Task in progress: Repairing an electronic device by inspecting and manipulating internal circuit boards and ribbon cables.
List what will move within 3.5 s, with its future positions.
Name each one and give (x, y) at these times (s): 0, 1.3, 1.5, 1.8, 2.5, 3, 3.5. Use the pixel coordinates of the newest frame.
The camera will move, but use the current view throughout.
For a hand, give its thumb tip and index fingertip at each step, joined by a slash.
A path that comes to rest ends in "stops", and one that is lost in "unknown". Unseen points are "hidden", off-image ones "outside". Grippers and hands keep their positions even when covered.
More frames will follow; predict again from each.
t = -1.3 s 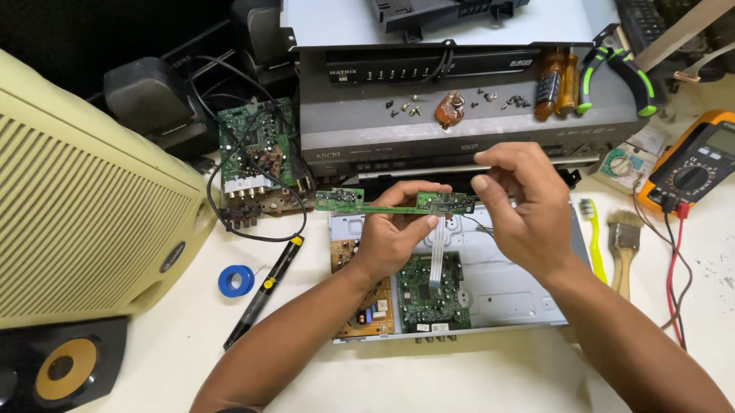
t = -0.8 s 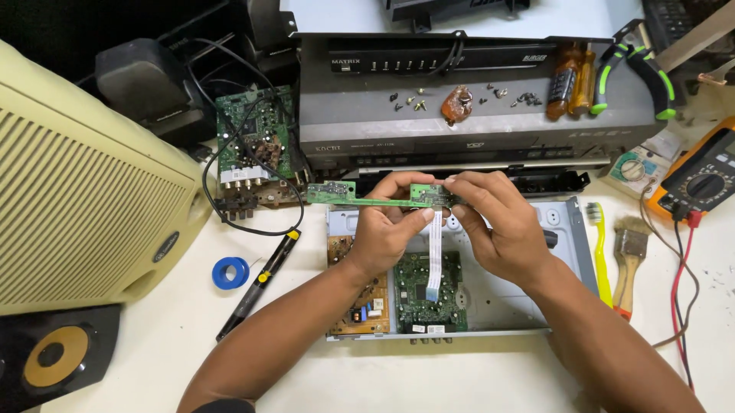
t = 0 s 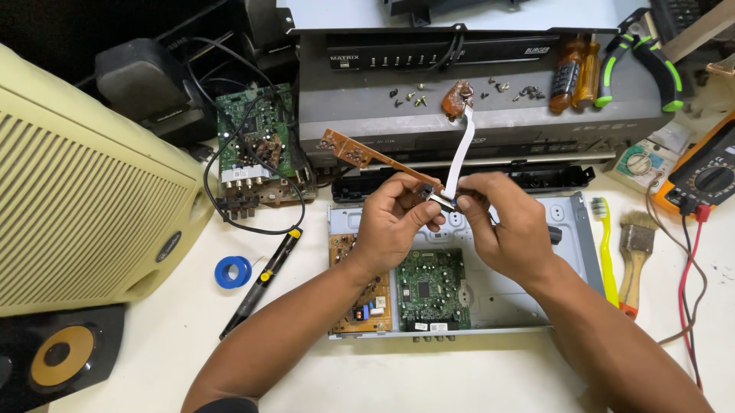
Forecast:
long narrow circuit board with white ribbon cable: (390, 165) (457, 165) (457, 164) (467, 164) (462, 160) (471, 170) (460, 157)
left hand: (438, 204)/(437, 185) (454, 219)/(452, 188) (451, 217)/(448, 183) (449, 215)/(450, 177) (445, 210)/(453, 180) stops
right hand: (463, 195)/(458, 185) (453, 207)/(455, 214) (454, 206)/(450, 208) (453, 207)/(454, 212) stops

